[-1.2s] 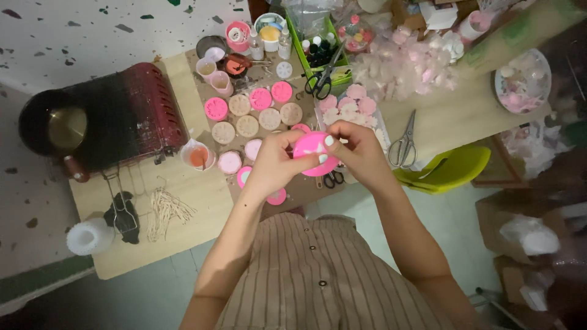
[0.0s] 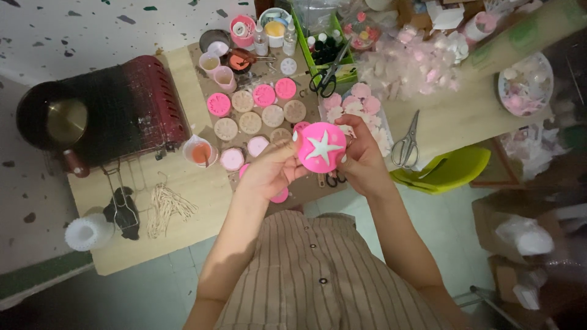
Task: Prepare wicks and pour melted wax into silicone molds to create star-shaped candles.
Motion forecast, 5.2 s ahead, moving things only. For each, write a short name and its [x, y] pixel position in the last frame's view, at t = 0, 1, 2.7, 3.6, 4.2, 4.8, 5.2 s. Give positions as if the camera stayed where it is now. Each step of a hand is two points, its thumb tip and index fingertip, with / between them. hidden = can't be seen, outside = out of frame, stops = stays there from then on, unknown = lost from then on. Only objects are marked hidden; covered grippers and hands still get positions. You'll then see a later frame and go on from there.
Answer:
pink silicone star mold: [321, 148] [316, 160] [315, 182] stops
white wax starfish: [322, 148] [345, 132] hidden hidden hidden hidden hidden
pink silicone star mold: hidden hidden [229, 210] [264, 163] [302, 157] [327, 172] [326, 155]
right hand: [340, 156]/[337, 122] [345, 141]/[337, 136] [497, 107]/[496, 110] [353, 148]/[352, 140] [316, 149]/[311, 147] [334, 153]/[327, 155] [341, 153]/[334, 152]

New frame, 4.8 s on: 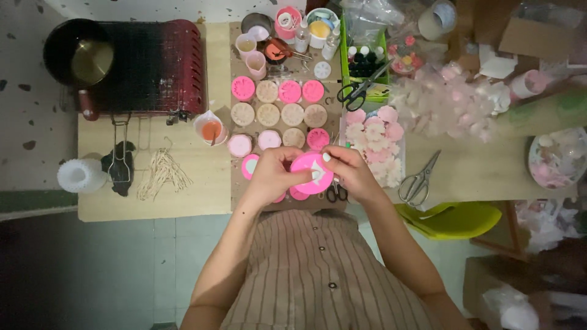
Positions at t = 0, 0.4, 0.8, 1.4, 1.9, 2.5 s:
pink silicone star mold: [312, 173] [313, 156] [320, 171] [326, 167] [323, 149] [320, 147]
left hand: [311, 177]/[312, 165] [315, 159]/[314, 149] [320, 177]/[322, 167] [327, 171]/[328, 161] [324, 152]/[323, 145] [322, 154]/[323, 142]
right hand: [326, 159]/[319, 159] [330, 159]/[324, 157] [331, 159]/[328, 161] [337, 157]/[336, 155] [338, 149]/[334, 147] [340, 146]/[337, 142]

